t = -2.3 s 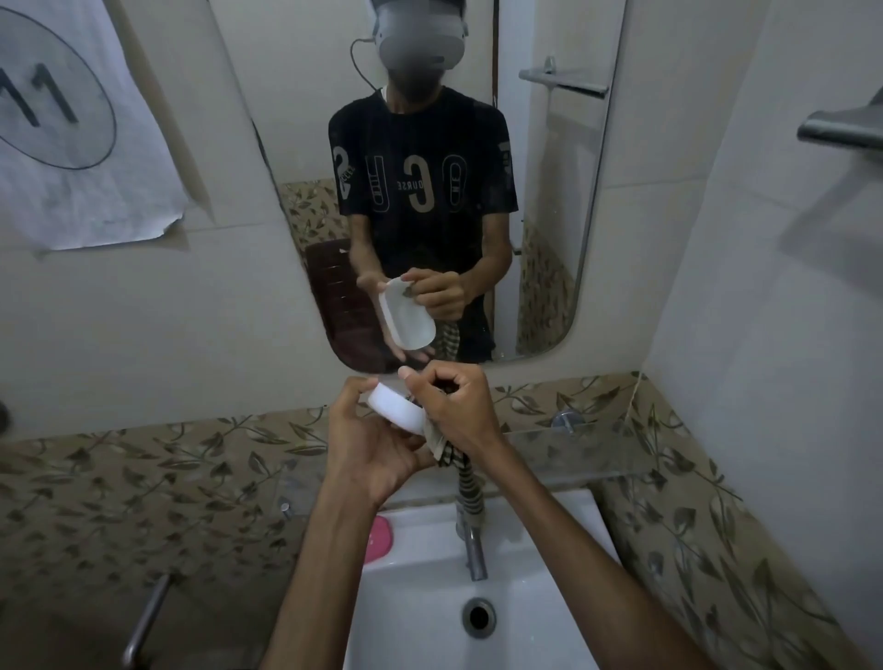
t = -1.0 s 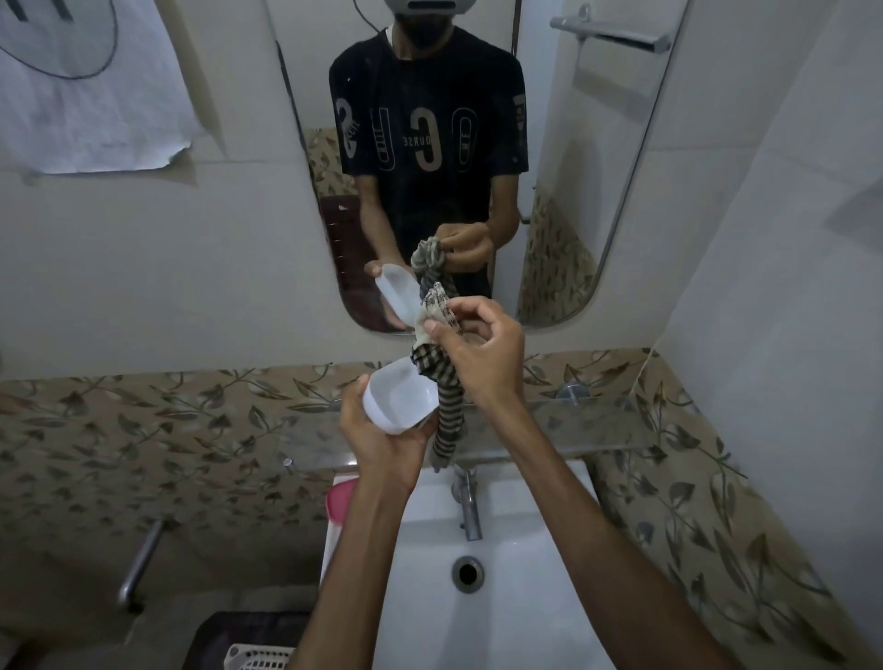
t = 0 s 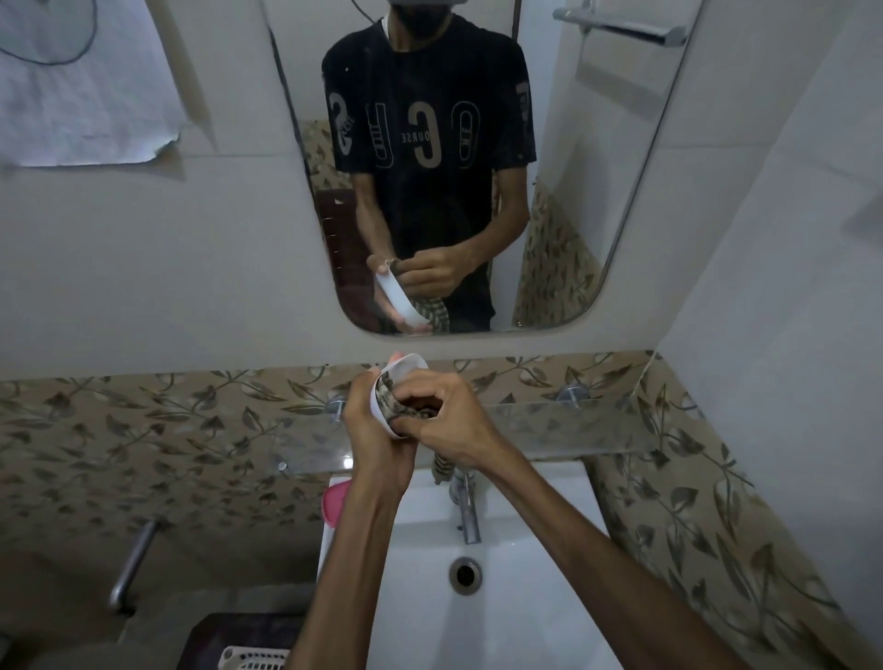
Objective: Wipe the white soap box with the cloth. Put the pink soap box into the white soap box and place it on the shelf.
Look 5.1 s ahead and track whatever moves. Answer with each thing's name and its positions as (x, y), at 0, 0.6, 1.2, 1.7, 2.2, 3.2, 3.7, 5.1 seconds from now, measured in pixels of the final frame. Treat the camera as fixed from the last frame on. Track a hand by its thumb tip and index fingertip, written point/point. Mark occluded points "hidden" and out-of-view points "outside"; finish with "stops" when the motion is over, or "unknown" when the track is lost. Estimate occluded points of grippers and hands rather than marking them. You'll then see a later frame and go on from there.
white soap box: (395, 394) (410, 414) (441, 431) (463, 450) (443, 465) (333, 553) (290, 589) hidden
pink soap box: (338, 503) (338, 503) (338, 503) (338, 503) (338, 503) (338, 503) (335, 504) (428, 527)
checkered cloth: (418, 419) (445, 421) (529, 457) (579, 501) (517, 488) stops
left hand: (388, 368)/(407, 365) (395, 387)/(426, 374) (418, 405)/(437, 404) (442, 427)/(457, 426) (422, 442)/(434, 445) (347, 527)/(323, 533) (335, 564)/(294, 556) (413, 482)/(439, 498)
right hand: (398, 420)/(386, 401) (443, 397)/(434, 372) (561, 430)/(571, 414) (592, 482)/(593, 472) (559, 453)/(550, 445) (398, 529)/(393, 499) (356, 516)/(345, 468) (427, 572)/(411, 487)

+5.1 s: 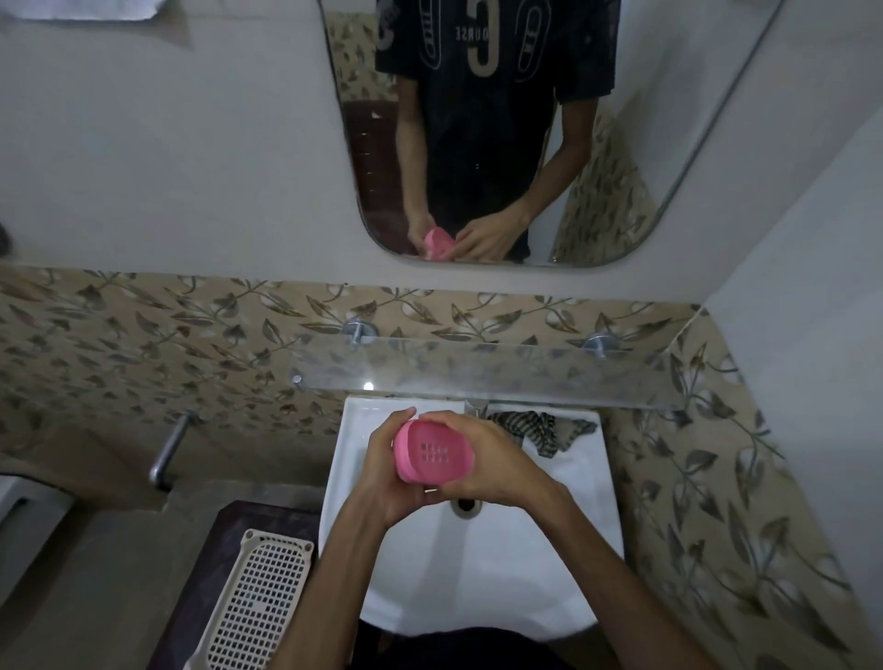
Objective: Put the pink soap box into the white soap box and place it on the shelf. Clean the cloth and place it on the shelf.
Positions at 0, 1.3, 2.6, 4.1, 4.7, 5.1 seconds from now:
pink soap box: (433, 453) (491, 362) stops
checkered cloth: (538, 430) (538, 430) (537, 428) (538, 448) (519, 433) (520, 415)
left hand: (423, 409)/(448, 429) (452, 364)/(449, 351) (430, 449)/(439, 439) (494, 464)/(506, 461) (477, 426)/(490, 411) (473, 375)/(469, 356)
right hand: (427, 494)/(420, 414) (510, 367)/(544, 324) (570, 440)/(580, 438) (549, 417)/(536, 424) (554, 424)/(543, 418) (547, 438)/(534, 431)

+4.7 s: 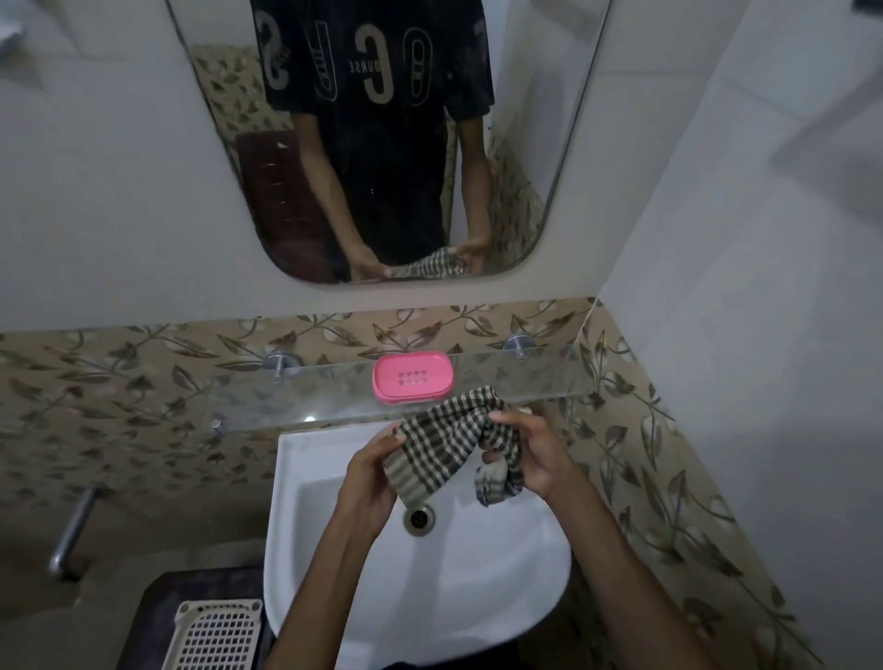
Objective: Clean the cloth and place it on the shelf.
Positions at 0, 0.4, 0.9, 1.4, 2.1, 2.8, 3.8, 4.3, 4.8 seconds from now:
checkered cloth: (453, 439) (452, 422) (448, 424) (444, 433) (426, 419) (431, 411) (322, 533) (189, 656) outside
left hand: (410, 439)/(422, 423) (398, 390)/(392, 372) (397, 372)/(391, 346) (376, 391)/(364, 348) (313, 425)/(316, 393) (312, 420)/(322, 418) (212, 594)/(211, 578) outside outside
right hand: (480, 424)/(471, 421) (478, 439)/(466, 435) (495, 465)/(501, 454) (517, 447)/(499, 426) (513, 418)/(491, 403) (506, 364)/(498, 343) (381, 467)/(366, 463) (216, 556)/(209, 546) (165, 598)/(155, 601)

